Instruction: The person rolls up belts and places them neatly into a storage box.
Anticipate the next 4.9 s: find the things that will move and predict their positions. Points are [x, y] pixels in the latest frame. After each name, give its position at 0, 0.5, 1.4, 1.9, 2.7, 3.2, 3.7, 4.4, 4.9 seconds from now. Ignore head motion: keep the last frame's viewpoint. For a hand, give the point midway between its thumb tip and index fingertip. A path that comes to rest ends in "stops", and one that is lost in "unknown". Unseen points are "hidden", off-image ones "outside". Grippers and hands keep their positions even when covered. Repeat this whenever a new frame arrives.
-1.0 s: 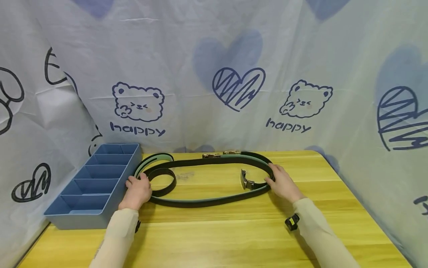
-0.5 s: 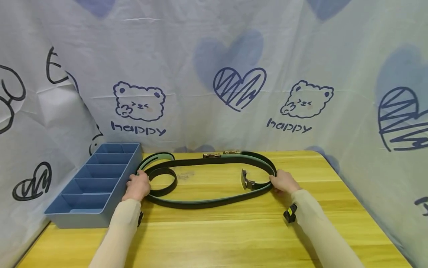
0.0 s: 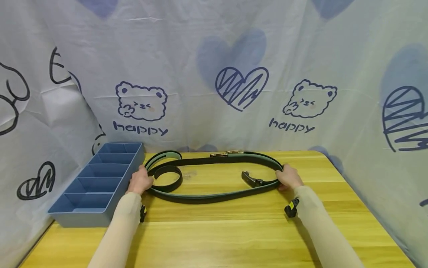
black belt with gold buckle: [214, 200] [215, 202] [234, 192] [251, 217] [251, 202] [253, 196] [255, 198] [264, 207] [281, 194]
left hand: [148, 170] [150, 175] [154, 153] [178, 158] [178, 159] [185, 162] [191, 166] [211, 176] [218, 185]
right hand: [274, 169] [277, 170] [309, 169] [315, 174] [250, 196] [255, 195] [266, 192] [262, 196] [242, 207]

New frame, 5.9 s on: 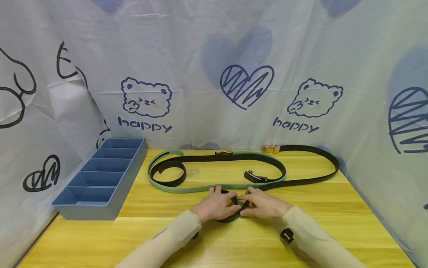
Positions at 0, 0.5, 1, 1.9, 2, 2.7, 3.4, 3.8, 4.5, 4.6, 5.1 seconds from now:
left hand: [236, 197] [229, 202] [218, 197] [211, 196] [211, 198] [214, 207] stops
right hand: [235, 202] [229, 208] [227, 208] [217, 207] [218, 205] [218, 202] [214, 198] [214, 200] stops

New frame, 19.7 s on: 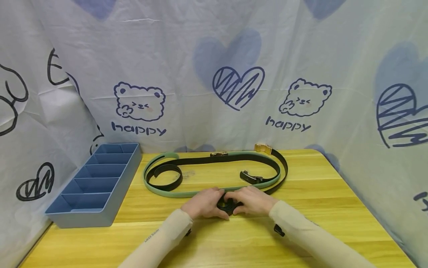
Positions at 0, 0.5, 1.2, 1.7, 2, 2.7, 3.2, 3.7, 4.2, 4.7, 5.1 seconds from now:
black belt with gold buckle: [270, 191] [269, 191] [259, 204] [258, 204] [259, 204] [267, 206] [266, 209] [258, 211] [233, 209] stops
right hand: [226, 204] [226, 207] [255, 170] [270, 163] [273, 163] [293, 177] [275, 173] [236, 193] [227, 205] stops

